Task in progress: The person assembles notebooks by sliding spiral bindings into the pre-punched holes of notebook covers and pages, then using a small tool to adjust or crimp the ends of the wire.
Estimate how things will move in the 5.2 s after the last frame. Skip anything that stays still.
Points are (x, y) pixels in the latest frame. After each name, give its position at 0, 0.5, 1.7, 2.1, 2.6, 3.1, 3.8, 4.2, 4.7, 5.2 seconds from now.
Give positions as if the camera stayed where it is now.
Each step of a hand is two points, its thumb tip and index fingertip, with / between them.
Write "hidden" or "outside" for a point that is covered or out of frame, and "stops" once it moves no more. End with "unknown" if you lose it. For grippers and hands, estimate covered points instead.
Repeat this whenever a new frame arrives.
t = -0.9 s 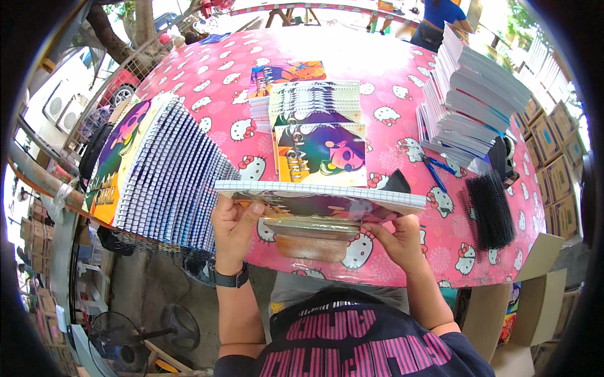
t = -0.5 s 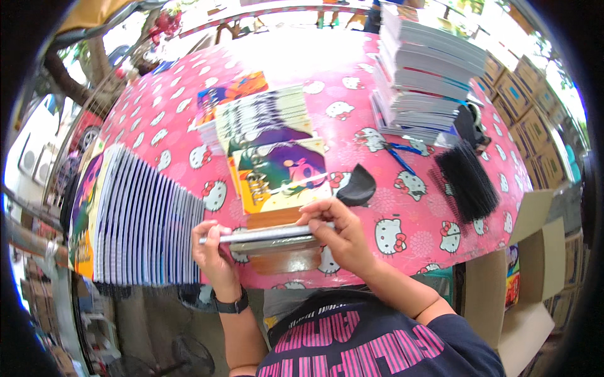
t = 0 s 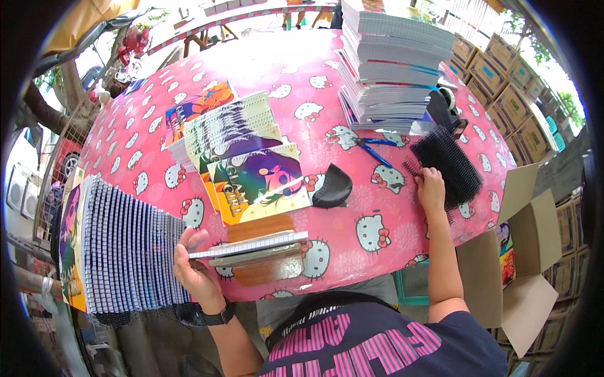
Glam Girl notebook: (249, 248) (243, 250) (242, 247) (246, 246) (244, 244) (246, 243) (257, 236) (258, 234) (270, 234) (274, 241)
black curved rubber pad: (332, 188) (332, 188) (332, 189) (328, 221) (287, 210) (265, 199) (238, 205) (223, 216) (343, 169) (344, 173)
black spiral binding coil: (415, 175) (333, 227) (314, 240) (304, 244) (290, 244) (287, 236) (265, 232) (252, 237) (262, 237) (282, 242)
left hand: (178, 248)/(186, 228) (312, 242)/(290, 225) (313, 235)/(305, 229) (288, 243)/(269, 222) (283, 244)/(255, 215) (235, 245)/(177, 230) (214, 246)/(196, 232) (210, 244)/(197, 231) (221, 245)/(212, 236) (271, 244)/(259, 233)
right hand: (418, 178)/(421, 171) (350, 221)/(336, 206) (332, 203)/(331, 178) (348, 212)/(314, 217) (312, 219)/(296, 217) (274, 214)/(271, 208) (248, 213)/(245, 209) (230, 215)/(230, 214) (339, 178)/(343, 152) (276, 251)/(261, 221)

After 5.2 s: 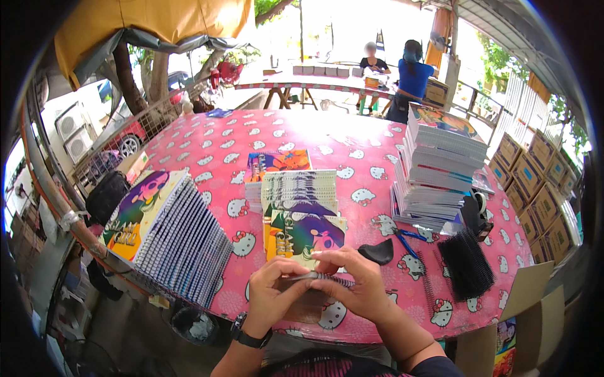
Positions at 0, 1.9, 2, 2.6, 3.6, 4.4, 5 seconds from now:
Glam Girl notebook: (311, 279) (142, 210) stops
Glam Girl notebook: (305, 238) (305, 238) (305, 238) (302, 240) (286, 284) (284, 294) (287, 285)
black spiral binding coil: (321, 277) (158, 218) (158, 218) (158, 218) hidden hidden hidden
black spiral binding coil: (427, 287) (427, 287) (427, 287) (427, 287) (427, 287) (429, 258) (367, 288)
left hand: (308, 282)/(303, 270) (76, 295)/(70, 277) (80, 313)/(71, 294) (259, 246)/(239, 227) (224, 272)/(224, 257) (224, 265)/(220, 248) (344, 294)/(337, 282)
right hand: (314, 283)/(313, 257) (315, 193)/(318, 180) (340, 195)/(346, 184) (362, 235)/(372, 223) (332, 298)/(338, 267) (420, 270)/(429, 254) (359, 293)/(355, 282)

